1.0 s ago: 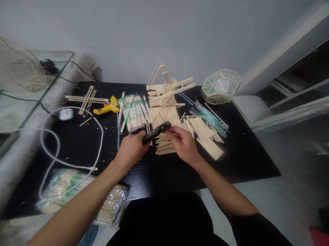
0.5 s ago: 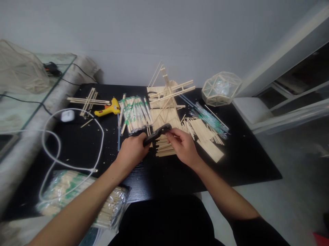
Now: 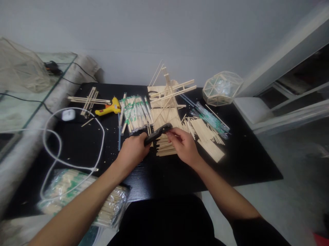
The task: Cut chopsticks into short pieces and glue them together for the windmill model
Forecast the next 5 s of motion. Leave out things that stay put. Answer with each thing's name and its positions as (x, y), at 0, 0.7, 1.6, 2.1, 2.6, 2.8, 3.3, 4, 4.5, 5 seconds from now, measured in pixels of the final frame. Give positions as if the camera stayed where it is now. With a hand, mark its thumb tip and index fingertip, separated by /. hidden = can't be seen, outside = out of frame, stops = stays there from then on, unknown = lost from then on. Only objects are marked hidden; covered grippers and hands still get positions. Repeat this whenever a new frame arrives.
single wooden chopstick: (170, 134) (168, 134) (179, 149) (180, 150) stops
left hand: (148, 140)/(144, 143) (151, 136)/(146, 144) (146, 141)/(145, 138) (146, 141)/(146, 138) (147, 141)/(146, 139) (147, 141)/(146, 139) (147, 141)/(145, 139) (147, 141)/(146, 139) (147, 142)/(147, 139) (155, 138)/(148, 145)
right hand: (168, 133)/(165, 136) (167, 132)/(164, 135) (168, 132)/(172, 142) (168, 132)/(172, 142) (168, 132)/(173, 142) (168, 133)/(172, 142) (168, 133)/(172, 143) (167, 133)/(171, 142) (168, 132)/(172, 143) (168, 134)/(164, 134)

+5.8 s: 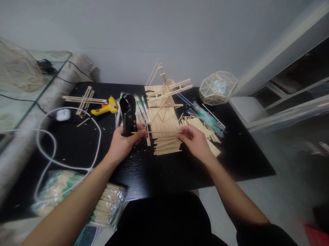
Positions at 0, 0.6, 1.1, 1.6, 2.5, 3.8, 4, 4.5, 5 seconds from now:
black cutting shears: (129, 121) (112, 116) (137, 128) (165, 138) (166, 147) (164, 153) (164, 153) (141, 141) (149, 152)
single wooden chopstick: (161, 133) (142, 125) hidden hidden hidden hidden hidden hidden hidden
left hand: (146, 131)/(143, 130) (136, 125)/(130, 124) (151, 142)/(148, 140) (172, 146)/(166, 146) (163, 152)/(170, 145) (165, 156)/(168, 149) (165, 156)/(168, 150) (141, 148)/(142, 140) (141, 155)/(146, 142)
right hand: (176, 134)/(180, 132) (169, 146)/(163, 149) (180, 142)/(181, 141) (167, 156)/(165, 158) (167, 156)/(164, 155) (166, 157)/(162, 157) (167, 157)/(163, 157) (166, 157)/(162, 157) (166, 157)/(164, 159)

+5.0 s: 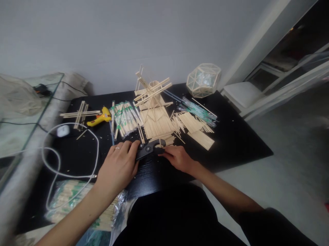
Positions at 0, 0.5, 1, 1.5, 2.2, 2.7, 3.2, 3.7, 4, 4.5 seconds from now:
black cutting shears: (143, 152) (148, 153) (148, 153) (147, 155) (142, 140) (140, 138) (140, 144) (144, 146) (142, 146) (135, 133)
left hand: (135, 156)/(139, 143) (139, 156)/(143, 144) (140, 156)/(144, 143) (133, 156)/(142, 150) (134, 145)/(138, 137) (146, 140)/(138, 145) (149, 142)/(141, 148) (153, 145)/(142, 152) (152, 144)/(139, 151) (144, 135)/(142, 139)
right hand: (160, 154)/(159, 156) (161, 153)/(159, 154) (163, 153)/(157, 152) (162, 154)/(159, 156) (162, 150)/(163, 152) (163, 128)/(164, 130) (156, 123)/(156, 130) (154, 136)/(153, 138) (156, 135)/(156, 136) (155, 146)/(158, 146)

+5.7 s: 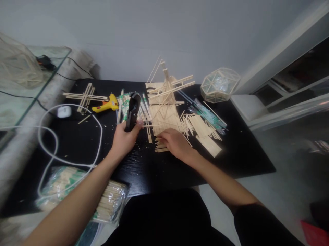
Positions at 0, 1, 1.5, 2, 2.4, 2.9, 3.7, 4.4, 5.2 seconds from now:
black cutting shears: (132, 116) (151, 135) (150, 135) (149, 134) (147, 132) stops
bunch of short chopstick pieces: (162, 144) (162, 144) (162, 144) (162, 144) (162, 144) (162, 144) (162, 144) (169, 143) (169, 141)
left hand: (142, 122)/(141, 129) (154, 137)/(148, 142) (152, 137)/(148, 142) (152, 137)/(147, 141) (150, 134)/(144, 140) stops
right hand: (160, 139)/(156, 139) (173, 160)/(169, 161) (181, 145)/(178, 145) (190, 136)/(189, 135) (189, 136)/(186, 134) (176, 128)/(171, 127) (169, 138)/(169, 137) (170, 152)/(170, 138) (173, 147)/(171, 143)

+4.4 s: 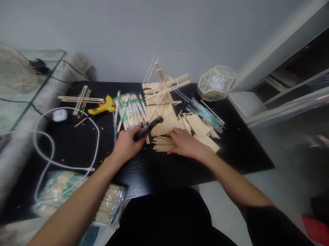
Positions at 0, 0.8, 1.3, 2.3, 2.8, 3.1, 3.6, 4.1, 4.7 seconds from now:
bunch of short chopstick pieces: (164, 143) (164, 142) (163, 137) (188, 132) (187, 134) (185, 135) (186, 135) (183, 138) (183, 138)
right hand: (168, 152)/(167, 138) (170, 147)/(169, 143) (175, 141)/(170, 142) (179, 126)/(180, 139) (179, 126)/(175, 138) (175, 126)/(172, 135) (174, 128)/(180, 140) (169, 131)/(177, 142) (172, 131)/(176, 145)

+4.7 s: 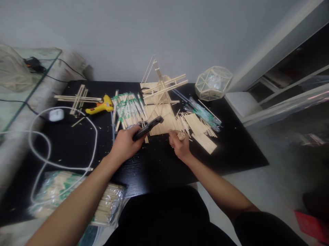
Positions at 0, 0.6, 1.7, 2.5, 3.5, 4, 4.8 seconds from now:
black cutting shears: (143, 131) (154, 138) (153, 139) (127, 118) (88, 134) (83, 136) (75, 138)
bunch of short chopstick pieces: (181, 137) (178, 137) (172, 140) (157, 128) stops
left hand: (145, 134)/(141, 139) (147, 142)/(149, 136) (143, 143)/(145, 140) (134, 121)/(131, 128) (97, 138)/(85, 132) unknown
right hand: (170, 130)/(174, 144) (163, 136)/(169, 143) (161, 138)/(167, 146) (152, 127)/(159, 125) (162, 133)/(163, 131) (163, 132)/(162, 134) (163, 133)/(164, 135)

